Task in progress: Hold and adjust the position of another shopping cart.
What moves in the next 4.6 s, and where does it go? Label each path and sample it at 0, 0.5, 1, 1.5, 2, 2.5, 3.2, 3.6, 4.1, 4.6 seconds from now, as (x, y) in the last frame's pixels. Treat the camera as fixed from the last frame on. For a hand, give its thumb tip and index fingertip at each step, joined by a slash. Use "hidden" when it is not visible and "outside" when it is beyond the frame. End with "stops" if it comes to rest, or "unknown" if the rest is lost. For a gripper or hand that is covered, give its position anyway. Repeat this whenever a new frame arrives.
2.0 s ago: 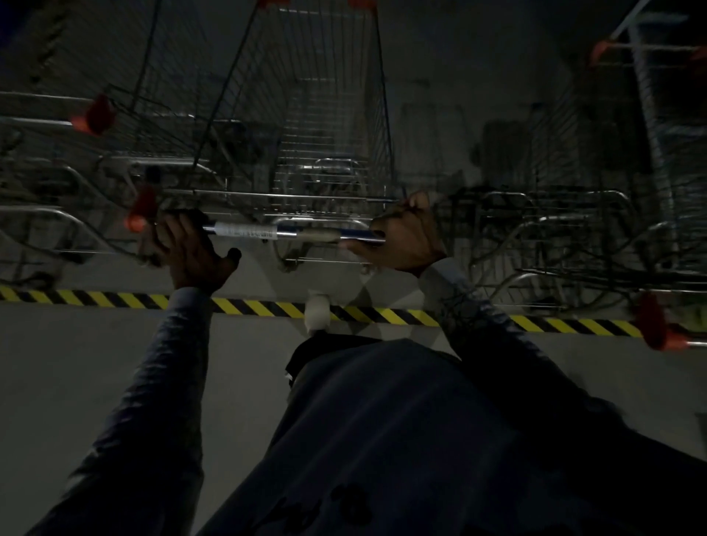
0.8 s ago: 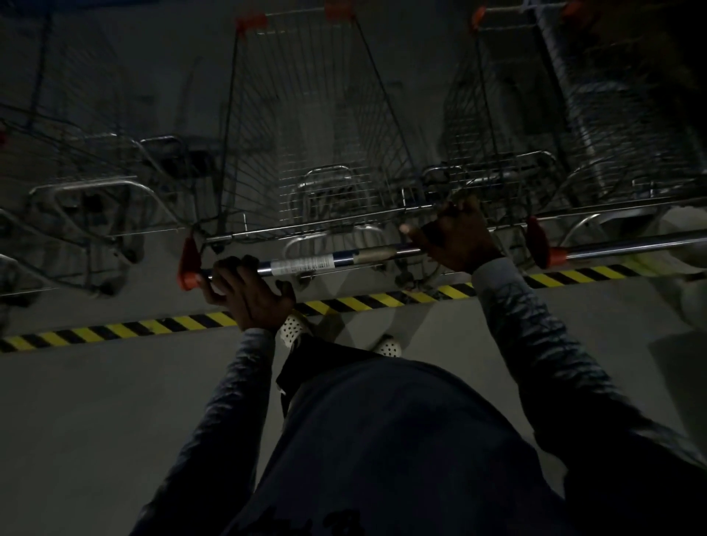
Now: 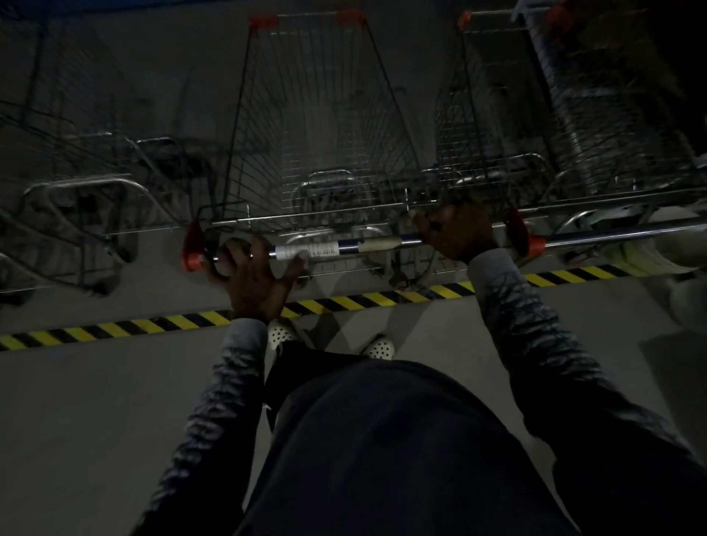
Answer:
wire shopping cart with white handle label: (317, 152) (336, 155) (340, 151) (364, 152) (364, 150) (364, 148) (357, 151) (358, 152) (360, 157) (352, 159)
left hand: (301, 255)/(261, 254) (306, 248)/(268, 246) (319, 249)/(276, 240) (330, 254)/(295, 259) (366, 232)/(348, 241) (400, 235)/(381, 255) (298, 250)/(296, 248) (307, 255)/(301, 254) (314, 259)/(301, 278) (312, 263)/(297, 284)
right hand: (422, 213)/(432, 227) (431, 225)/(444, 235) (437, 215)/(442, 222) (458, 225)/(467, 237) (510, 220)/(511, 213) (485, 227)/(487, 216) (494, 220)/(489, 212) (495, 223)/(493, 213) (493, 221)/(488, 215) (540, 205)/(523, 206)

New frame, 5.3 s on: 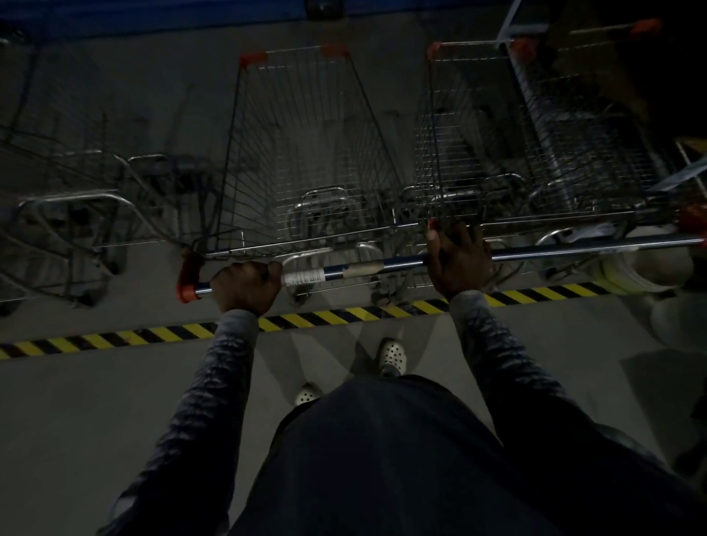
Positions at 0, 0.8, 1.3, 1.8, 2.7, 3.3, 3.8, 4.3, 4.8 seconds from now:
left hand: (274, 271)/(260, 293) (269, 276)/(257, 289) (340, 274)/(332, 272) (434, 277)/(434, 237) (436, 267)/(435, 219) (437, 275)/(424, 226) (306, 254)/(292, 246) (211, 272)/(198, 268) (208, 274)/(194, 272)
right hand: (437, 231)/(437, 224) (433, 242)/(436, 238) (527, 233)/(502, 238) (487, 238)/(471, 245) (447, 240)/(451, 232) (426, 230)/(432, 232) (427, 235)/(435, 231) (424, 239)/(436, 238) (425, 241)/(431, 241)

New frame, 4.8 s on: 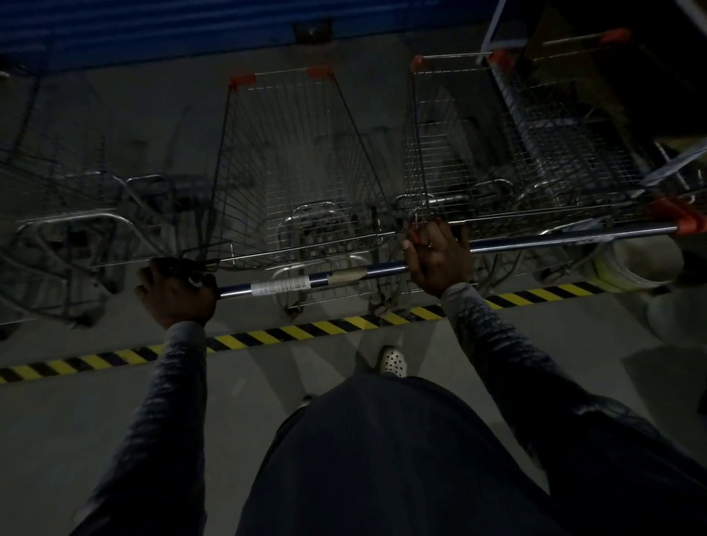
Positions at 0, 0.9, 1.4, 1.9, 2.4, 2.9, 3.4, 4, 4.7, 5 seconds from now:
left hand: (203, 279)/(189, 277) (192, 279)/(193, 280) (193, 282)/(191, 286) (191, 279)/(188, 283) (186, 269)/(161, 276) unknown
right hand: (412, 238)/(419, 239) (415, 237)/(422, 244) (415, 236)/(419, 241) (411, 238)/(418, 247) (412, 238)/(417, 239) (407, 235)/(414, 236) (481, 203)/(465, 215) (407, 233)/(412, 241) (410, 229)/(416, 234) (409, 229)/(415, 236)

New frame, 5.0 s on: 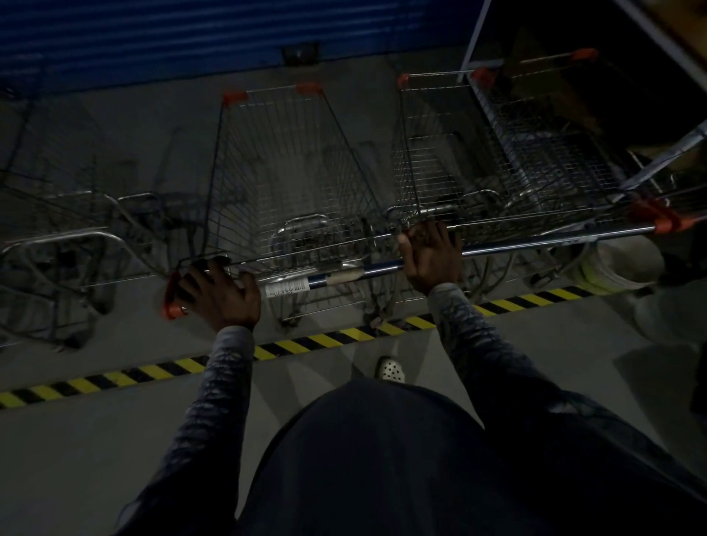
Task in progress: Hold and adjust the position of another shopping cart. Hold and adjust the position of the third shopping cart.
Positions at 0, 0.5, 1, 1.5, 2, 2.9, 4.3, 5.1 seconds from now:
wire shopping cart with white handle label: (288, 200) (288, 200) (290, 203) (296, 199) (332, 189) stops
wire shopping cart missing one red corner: (49, 190) (49, 190) (49, 190) (49, 190) (49, 190) outside outside outside
left hand: (242, 272)/(216, 272) (233, 270)/(207, 277) (205, 276)/(183, 279) (161, 301)/(164, 294) (55, 321)/(92, 323) outside outside outside
right hand: (406, 234)/(412, 242) (464, 211)/(441, 218) (449, 225)/(433, 232) (367, 232)/(374, 240) (203, 238)/(219, 255) outside outside/(14, 82) (16, 112)/(61, 116)

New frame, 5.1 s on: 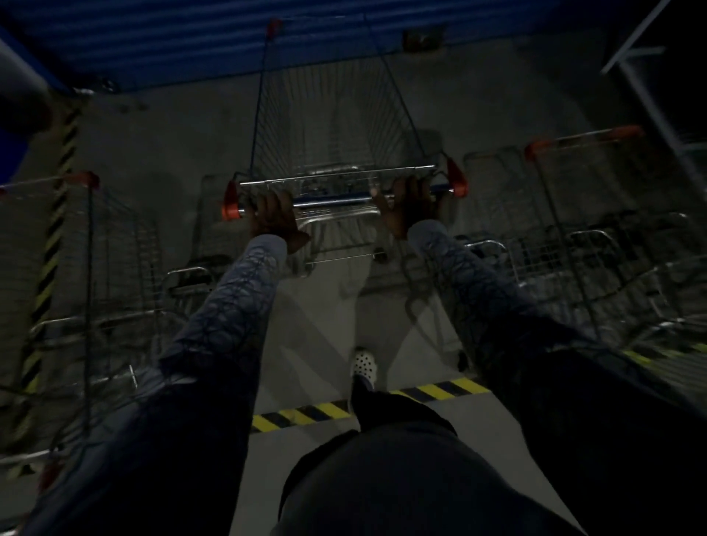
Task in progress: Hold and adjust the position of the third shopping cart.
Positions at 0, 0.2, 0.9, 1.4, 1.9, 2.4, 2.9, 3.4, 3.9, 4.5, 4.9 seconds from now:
wire shopping cart missing one red corner: (335, 127) (353, 174) (412, 309) (459, 371) (483, 392) (486, 396) (493, 412) (492, 413) (498, 418) (494, 412) (495, 412)
left hand: (306, 240)/(281, 195) (326, 291)/(301, 247) (399, 426)/(357, 410) (427, 470)/(384, 464) (438, 505)/(401, 500) (438, 508)/(403, 497) (445, 527)/(423, 525) (446, 529)/(426, 527) (445, 527)/(423, 526) (443, 524)/(420, 516) (446, 526)/(428, 519)
right hand: (373, 195)/(395, 189) (406, 252)/(426, 235) (504, 405)/(514, 374) (596, 463)/(567, 426) (605, 476)/(601, 456) (630, 497)/(638, 457) (645, 501)/(657, 469) (650, 493)/(644, 462) (655, 501)/(642, 470) (648, 494)/(632, 467) (645, 482)/(640, 469)

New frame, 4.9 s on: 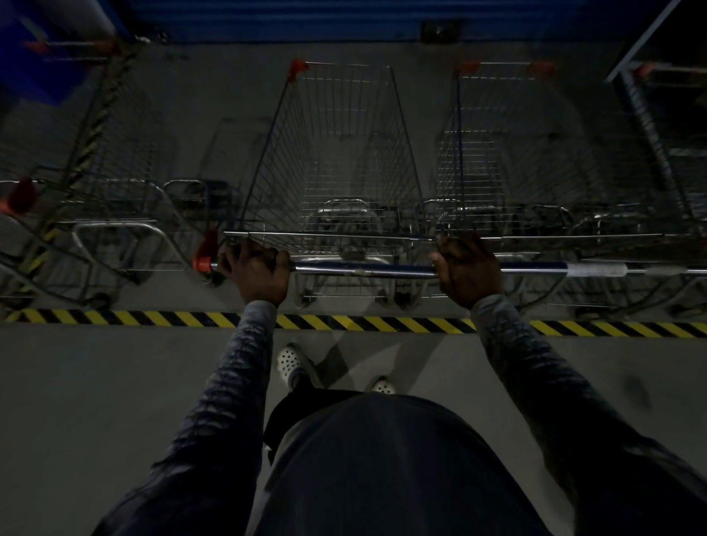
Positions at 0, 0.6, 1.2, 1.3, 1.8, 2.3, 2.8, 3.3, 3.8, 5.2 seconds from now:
left hand: (282, 253)/(278, 265) (284, 258)/(277, 269) (283, 258)/(279, 270) (282, 258)/(279, 269) (284, 258)/(279, 270) (284, 257)/(279, 270) (282, 258)/(276, 273) (279, 261)/(269, 258) (284, 256)/(263, 251) (296, 250)/(283, 247)
right hand: (440, 253)/(438, 245) (442, 250)/(447, 252) (443, 251)/(445, 255) (444, 252)/(445, 253) (444, 251)/(446, 251) (442, 250)/(446, 256) (438, 254)/(447, 260) (439, 256)/(445, 264) (428, 262)/(441, 258) (469, 235)/(463, 240)

